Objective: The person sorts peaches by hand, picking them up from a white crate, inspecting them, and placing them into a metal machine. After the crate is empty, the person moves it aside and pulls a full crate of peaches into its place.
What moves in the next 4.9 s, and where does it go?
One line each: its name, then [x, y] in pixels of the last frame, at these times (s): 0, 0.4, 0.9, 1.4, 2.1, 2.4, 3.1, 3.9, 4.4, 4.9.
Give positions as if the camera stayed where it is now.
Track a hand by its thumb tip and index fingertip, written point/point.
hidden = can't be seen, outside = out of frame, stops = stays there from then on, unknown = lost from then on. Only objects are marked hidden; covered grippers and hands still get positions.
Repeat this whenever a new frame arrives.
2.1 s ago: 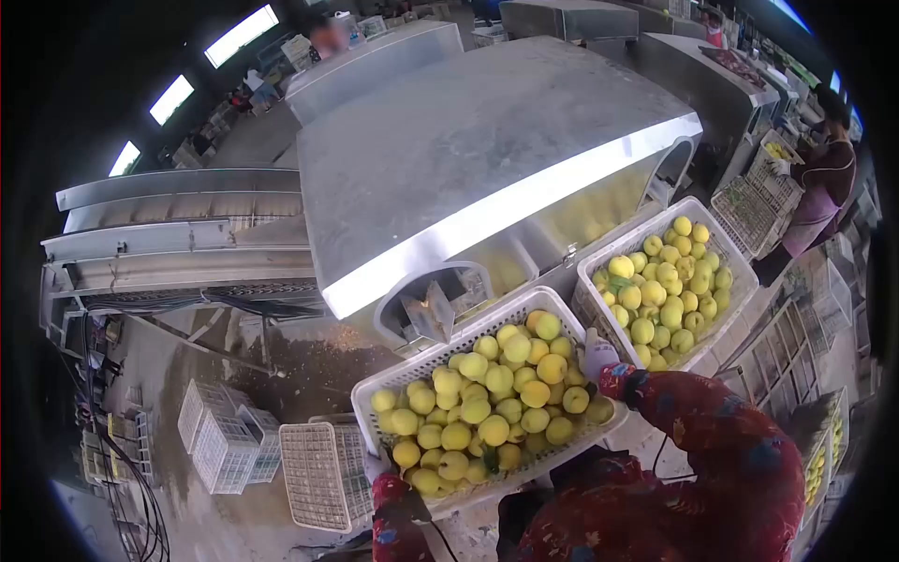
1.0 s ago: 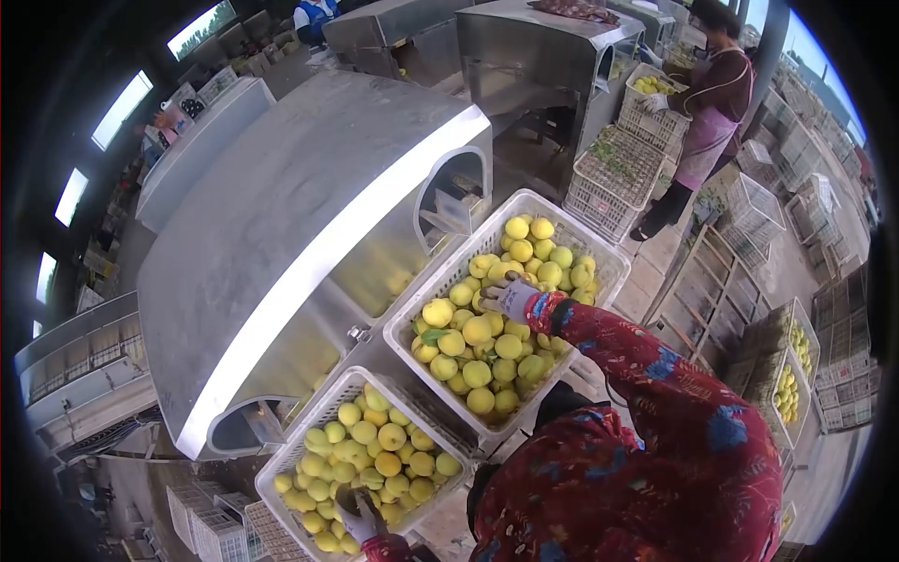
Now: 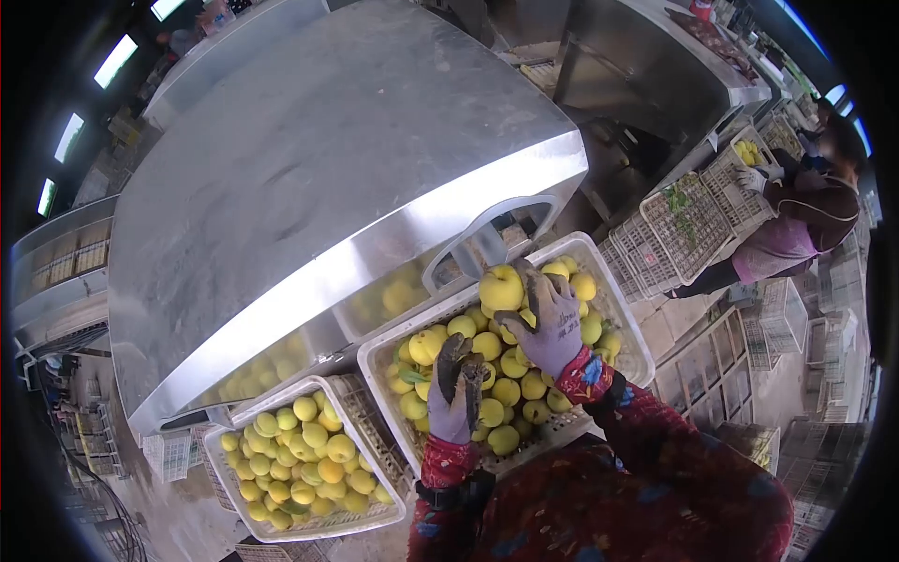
yellow peach: hidden [502, 316] [520, 318] [483, 260] hidden hidden hidden hidden hidden hidden
yellow peach: hidden [463, 385] [485, 360] [463, 339] hidden hidden hidden hidden hidden hidden
yellow peach: hidden hidden hidden hidden hidden [521, 311] [492, 333] hidden hidden hidden
yellow peach: hidden hidden hidden hidden hidden hidden [453, 336] [481, 280] hidden hidden
yellow peach: hidden hidden hidden hidden hidden hidden hidden hidden [543, 319] [509, 336]
yellow peach with red blush: hidden [490, 317] [490, 317] [490, 317] [490, 317] [490, 317] [490, 317] [490, 317] [510, 363] [461, 345]
left hand: [468, 371]/[457, 340] [506, 411]/[492, 385] [492, 373]/[469, 343] [473, 356]/[445, 322] [485, 365]/[468, 334] [501, 431]/[493, 401] [460, 349]/[438, 322] [455, 329]/[449, 303] [524, 396]/[511, 359] [480, 369]/[472, 344]
right hand: [504, 318]/[522, 266] [518, 304]/[530, 266] [528, 342]/[519, 301] [487, 276]/[498, 237] [476, 266]/[490, 250] [506, 323]/[514, 295] [503, 365]/[505, 318] [481, 308]/[491, 262] [528, 328]/[534, 303] [515, 360]/[506, 312]

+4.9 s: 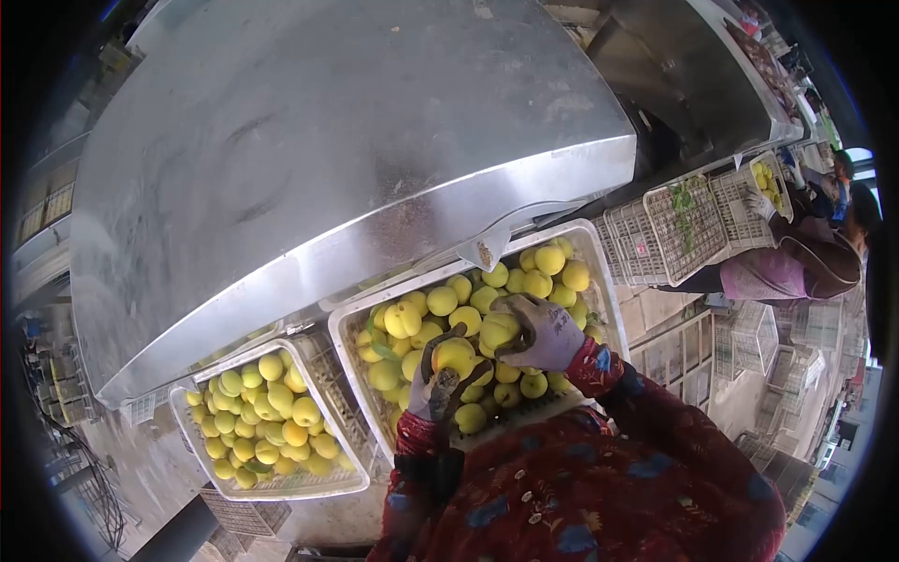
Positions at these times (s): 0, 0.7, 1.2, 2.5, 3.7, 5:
yellow peach with red blush: [452, 358] [436, 323] [494, 254] hidden hidden hidden
yellow peach: hidden hidden hidden [456, 392] [476, 231] hidden
left hand: [464, 369]/[456, 333] [446, 356]/[416, 296] [445, 333]/[435, 294] [459, 416]/[445, 358] [435, 352]/[422, 324] [441, 370]/[433, 322]
right hand: [501, 360]/[499, 305] [489, 263]/[509, 220] [483, 272]/[511, 233] [506, 417]/[505, 345] [470, 249]/[497, 208] [484, 357]/[510, 300]

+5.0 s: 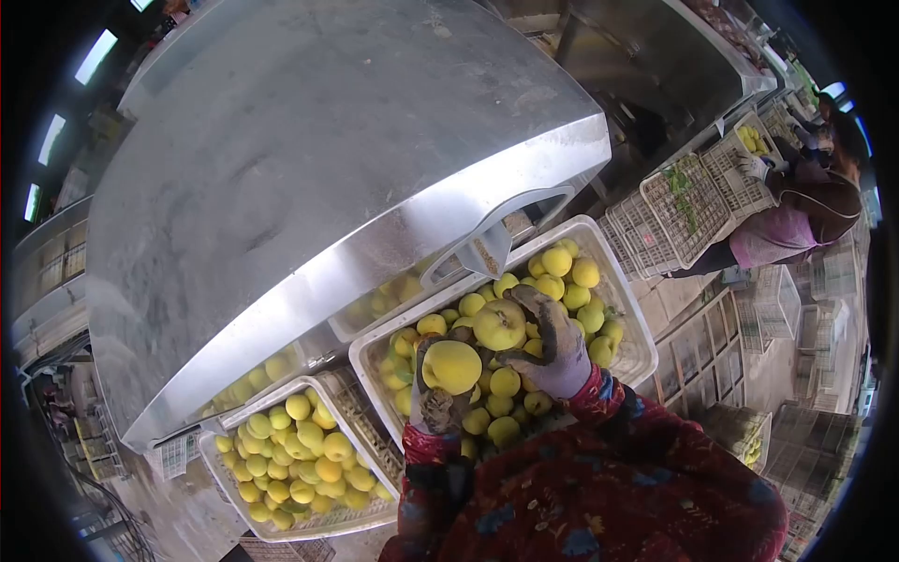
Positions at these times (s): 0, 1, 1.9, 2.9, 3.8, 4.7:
yellow peach: hidden [429, 346] [450, 367] hidden hidden hidden
yellow peach with brown blemish: hidden hidden hidden [443, 347] [428, 384] [464, 326]
left hand: [461, 377]/[449, 333] [461, 378]/[441, 348] [448, 380]/[431, 340] [445, 358]/[417, 332] [434, 400]/[440, 355] [468, 356]/[444, 303]
right hand: [503, 359]/[518, 297] [484, 254]/[507, 215] [487, 340]/[508, 285] [482, 245]/[504, 208] [490, 394]/[472, 339] [484, 359]/[487, 297]

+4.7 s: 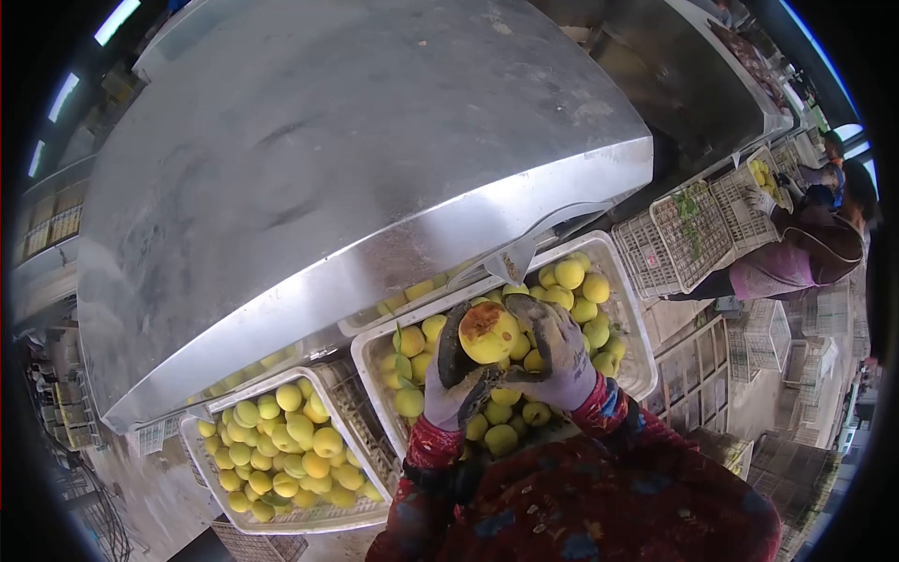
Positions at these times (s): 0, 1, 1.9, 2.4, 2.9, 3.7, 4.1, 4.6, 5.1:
yellow peach: hidden [440, 397] [453, 345] hidden hidden hidden hidden hidden hidden
yellow peach: hidden hidden hidden hidden [482, 336] [530, 303] hidden hidden hidden
yellow peach: hidden hidden hidden hidden [481, 381] [461, 356] [478, 333] hidden hidden
left hand: [490, 363]/[467, 307] [451, 412]/[428, 383] [433, 374]/[432, 318] [462, 370]/[457, 338] [514, 410]/[502, 373] [440, 377]/[457, 335] [442, 337]/[475, 312] [564, 395]/[557, 358] [514, 381]/[507, 362]
right hand: [504, 368]/[517, 305] [439, 348]/[449, 312] [502, 289]/[527, 240] [508, 259]/[527, 224] [474, 319]/[489, 288] [522, 334]/[551, 282] [510, 362]/[522, 287] [522, 254]/[546, 216] [571, 367]/[565, 341]

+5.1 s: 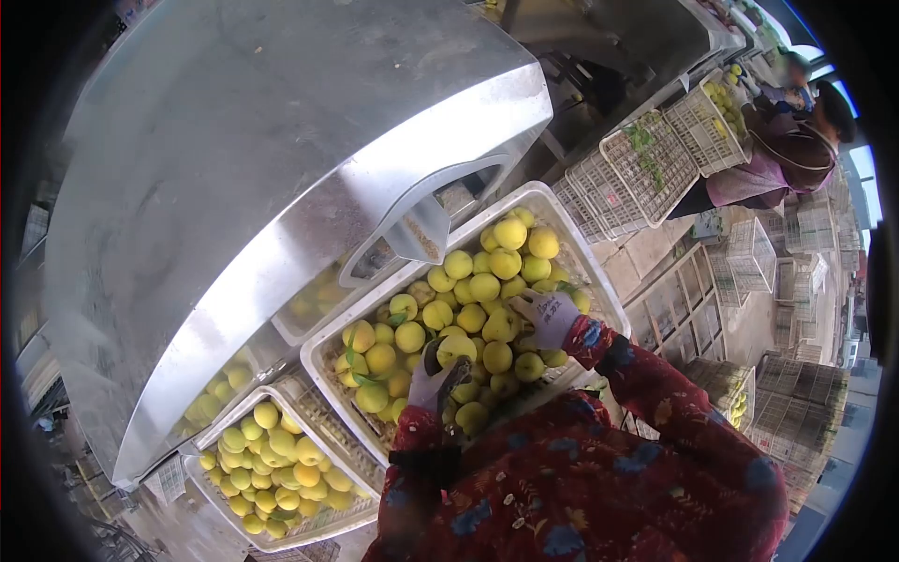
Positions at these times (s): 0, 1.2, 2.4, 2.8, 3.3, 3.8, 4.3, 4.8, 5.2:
yellow peach: [457, 351] [394, 366] hidden hidden hidden hidden hidden hidden hidden
yellow peach: [521, 318] [444, 334] hidden hidden hidden hidden hidden hidden hidden
yellow peach: hidden hidden hidden [471, 318] [424, 237] hidden hidden hidden hidden
yellow peach: hidden hidden [494, 330] [438, 357] [410, 343] [415, 303] hidden hidden hidden
yellow peach: hidden hidden hidden hidden hidden hidden [450, 316] [472, 323] [435, 294]
yellow peach: hidden hidden hidden hidden hidden hidden [451, 339] [452, 346] [407, 342]
left hand: [463, 362]/[455, 341] [370, 391]/[402, 335] [512, 378]/[517, 347] [444, 364]/[433, 338] [405, 363]/[383, 322] [426, 324]/[391, 286] [462, 369]/[442, 339] [462, 359]/[443, 329] [410, 364]/[388, 324]
right hand: [527, 334]/[516, 307] [443, 368]/[457, 300] [478, 282]/[471, 249] [479, 339]/[474, 292] [425, 265]/[442, 213] [431, 329]/[420, 271] [449, 300]/[441, 273] [481, 343]/[461, 307] [439, 329]/[446, 264]

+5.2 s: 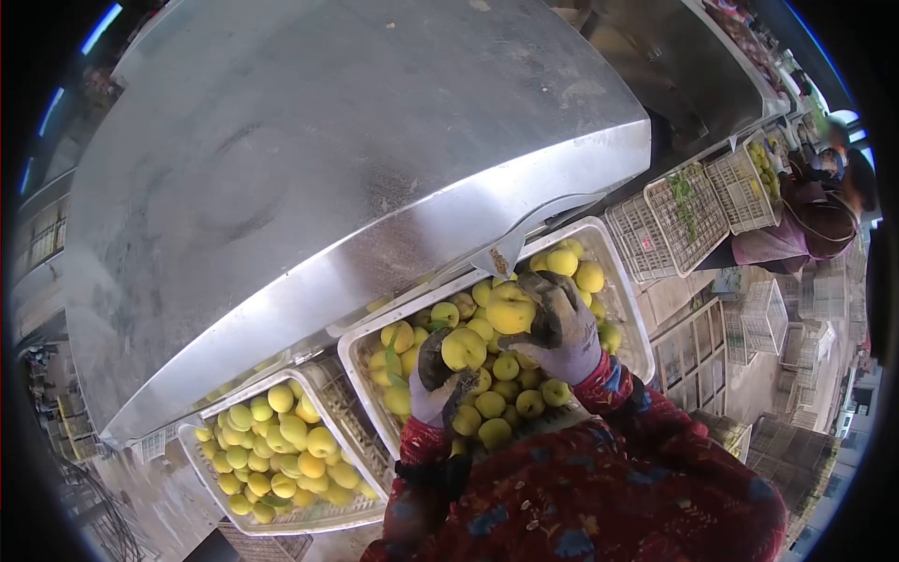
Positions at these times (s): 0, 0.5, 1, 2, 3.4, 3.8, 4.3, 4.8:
yellow peach: [464, 350] [474, 321] hidden hidden hidden hidden hidden hidden
yellow peach: hidden hidden hidden hidden hidden [433, 364] [448, 336] [496, 268]
left hand: [464, 372]/[446, 329] [467, 340]/[451, 301] [488, 394]/[478, 364] [471, 361]/[461, 326] [506, 418]/[488, 382] [432, 371]/[416, 342] [451, 361]/[423, 319] [446, 343]/[431, 304]
right hand: [506, 341]/[527, 282] [492, 349]/[500, 297] [508, 269]/[522, 238] [521, 361]/[533, 300] [457, 332]/[467, 300] [463, 350]/[460, 300] [495, 253]/[512, 209] [494, 287]/[524, 242]

